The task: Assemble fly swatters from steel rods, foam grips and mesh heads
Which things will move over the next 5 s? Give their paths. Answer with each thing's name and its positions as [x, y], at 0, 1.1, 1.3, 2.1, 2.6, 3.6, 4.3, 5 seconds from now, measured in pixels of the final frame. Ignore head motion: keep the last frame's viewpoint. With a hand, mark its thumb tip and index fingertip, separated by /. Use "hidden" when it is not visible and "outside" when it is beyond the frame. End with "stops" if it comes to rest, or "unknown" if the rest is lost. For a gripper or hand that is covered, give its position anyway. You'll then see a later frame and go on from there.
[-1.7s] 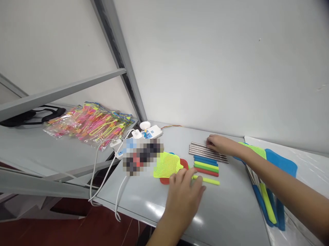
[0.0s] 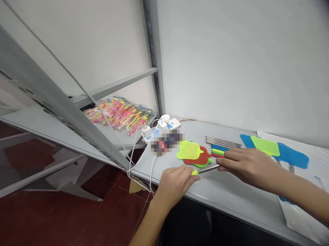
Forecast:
lime green foam grip: [194, 174] [214, 178] [202, 175] hidden hidden hidden hidden hidden
telescopic steel rod: [210, 168] [220, 176] [207, 162] [190, 153] [244, 164] [250, 172] [252, 173] [256, 180]
lime green mesh swatter head: [189, 150] [189, 150] [188, 150] [209, 144] [267, 144] [273, 151] [272, 153] [269, 159]
left hand: [198, 177]/[191, 177] [218, 181]/[214, 187] [207, 177]/[207, 183] [194, 159]/[198, 166] [243, 173]/[246, 180] [254, 178]/[252, 186] [251, 179]/[253, 188] [262, 185]/[256, 198]
right hand: [222, 168]/[218, 164] [226, 173]/[229, 176] [210, 159]/[203, 152] [211, 139]/[212, 145] [274, 150]/[271, 153] [279, 159]/[284, 175] [280, 164]/[282, 174] [291, 170]/[300, 186]

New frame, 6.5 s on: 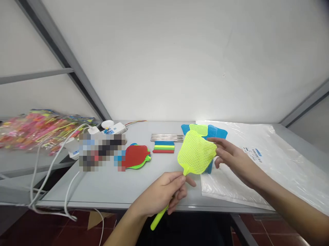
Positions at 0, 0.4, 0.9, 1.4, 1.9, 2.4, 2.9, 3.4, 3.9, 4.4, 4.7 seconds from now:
lime green foam grip: [159, 217] [151, 226] [139, 240] outside outside outside outside [90, 237] outside outside outside
telescopic steel rod: [178, 177] [183, 175] [185, 181] [190, 172] [193, 173] [184, 181] [184, 183] [214, 178] [229, 174] [220, 181] [233, 175]
lime green mesh swatter head: [196, 152] [204, 150] [207, 152] [227, 129] [257, 117] [246, 140] [260, 150] outside outside outside outside
left hand: [186, 177]/[195, 186] [183, 176]/[187, 188] [183, 180]/[188, 194] [173, 196]/[174, 212] [153, 209]/[145, 234] [149, 203]/[145, 217] [151, 202]/[141, 218] [162, 206]/[158, 204] [138, 214]/[130, 223] [162, 206]/[154, 214] [139, 207]/[129, 219]
right hand: [214, 149]/[208, 142] [204, 148]/[208, 155] [210, 148]/[207, 150] [210, 139]/[206, 144] [207, 155]/[201, 160] [194, 166]/[188, 170] [228, 159]/[220, 161] [209, 175]/[200, 180] [254, 156]/[243, 164] [222, 172]/[212, 181] [265, 152]/[255, 160]

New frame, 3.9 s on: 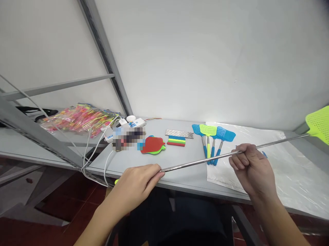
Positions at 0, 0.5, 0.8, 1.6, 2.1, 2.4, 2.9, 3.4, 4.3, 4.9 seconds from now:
lime green foam grip: [117, 182] [121, 185] [107, 181] [128, 168] [159, 168] [172, 176] [159, 175] [169, 179] [163, 176] [186, 168]
telescopic steel rod: [229, 154] [222, 159] [232, 155] [240, 155] [237, 150] [235, 156] [223, 154] [216, 163] [182, 168] [187, 166]
lime green mesh swatter head: [320, 124] [312, 131] [327, 123] hidden hidden hidden [300, 123] [290, 132] [218, 147] [217, 149]
left hand: [161, 175]/[154, 182] [177, 174]/[171, 180] [162, 172]/[154, 179] [168, 167]/[163, 168] [158, 172]/[154, 175] [171, 178]/[167, 180] [160, 177]/[157, 181] [171, 182]/[167, 186] [164, 178]/[159, 186] [179, 172]/[174, 182]
right hand: [250, 144]/[241, 150] [224, 153]/[216, 160] [259, 142]/[251, 148] [222, 153]/[215, 157] [231, 146]/[226, 151] [197, 166]/[195, 168] [214, 153]/[209, 159] [184, 173]/[177, 170] [218, 152]/[209, 153] [213, 149]/[211, 148]

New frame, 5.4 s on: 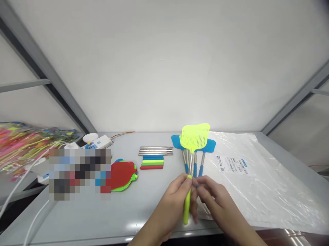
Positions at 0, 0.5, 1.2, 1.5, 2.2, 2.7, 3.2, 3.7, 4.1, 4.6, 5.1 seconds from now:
lime green foam grip: [187, 201] [201, 169] [196, 169] [196, 170] [196, 170] [196, 168] [198, 172] [196, 171] [191, 177] stops
telescopic steel rod: [191, 164] [203, 149] [199, 152] [198, 153] [198, 153] [199, 154] [203, 157] [199, 156] stops
lime green mesh swatter head: [195, 137] [203, 135] [201, 140] [201, 141] [201, 141] [201, 140] [209, 145] [201, 141] stops
telescopic steel rod: [156, 147] [156, 147] [156, 147] [156, 147] [156, 147] [156, 147] [156, 147] [156, 147] [156, 147] [158, 149] [159, 133]
left hand: [192, 177]/[198, 186] [206, 155]/[205, 165] [189, 164]/[195, 163] [191, 190]/[194, 171] [192, 190]/[193, 174] [191, 189]/[194, 173] [191, 188]/[194, 174] [191, 189]/[194, 175] [186, 187]/[185, 175] [117, 192]/[120, 186] [119, 181]/[124, 174]
right hand: [197, 185]/[191, 181] [198, 179]/[201, 159] [194, 181]/[193, 177] [200, 186]/[196, 170] [201, 191]/[195, 179] [199, 174]/[194, 172] [200, 181]/[194, 176] [200, 180]/[193, 175] [192, 170]/[186, 170] [157, 148]/[159, 150] [160, 137]/[161, 135]

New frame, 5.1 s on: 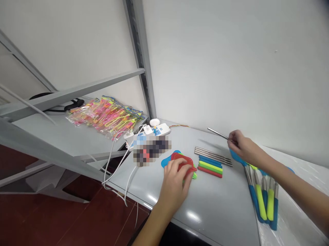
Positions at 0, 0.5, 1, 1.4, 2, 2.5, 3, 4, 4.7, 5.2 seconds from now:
telescopic steel rod: [222, 135] [246, 183] [251, 193] [262, 196] [253, 198] [233, 195] [188, 192] [180, 177] [247, 196] [250, 202]
red foam grip: [210, 172] [211, 172] [218, 184] [229, 191] [226, 194] [217, 193] [202, 203] [169, 225] hidden hidden
red mesh swatter head: [181, 163] [180, 165] [180, 165] [180, 165] [180, 165] [180, 165] [180, 165] [209, 156] [295, 177] [296, 179]
left hand: [191, 174]/[195, 169] [203, 172]/[207, 170] [220, 184]/[218, 183] [228, 192]/[227, 197] [232, 199]/[228, 201] [218, 195]/[217, 202] [181, 203]/[182, 209] [177, 185]/[180, 200] [240, 202]/[239, 220] [243, 210]/[243, 223]
right hand: [228, 142]/[227, 139] [256, 192]/[254, 191] [269, 199]/[264, 195] [290, 206]/[277, 197] [267, 202]/[259, 193] [246, 195]/[250, 202] [195, 195]/[192, 184] [219, 151]/[219, 159] [292, 187]/[279, 196] [295, 191]/[282, 204]

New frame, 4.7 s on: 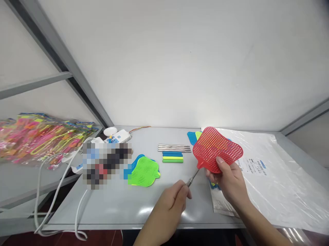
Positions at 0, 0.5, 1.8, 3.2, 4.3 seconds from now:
telescopic steel rod: [193, 178] [194, 182] [202, 226] outside outside
red mesh swatter head: [216, 150] [217, 152] [242, 191] hidden outside
left hand: [186, 186]/[190, 201] [188, 192]/[191, 202] [195, 236]/outside outside outside
right hand: [217, 159]/[212, 169] [218, 161]/[213, 174] [217, 207]/[216, 219] outside outside

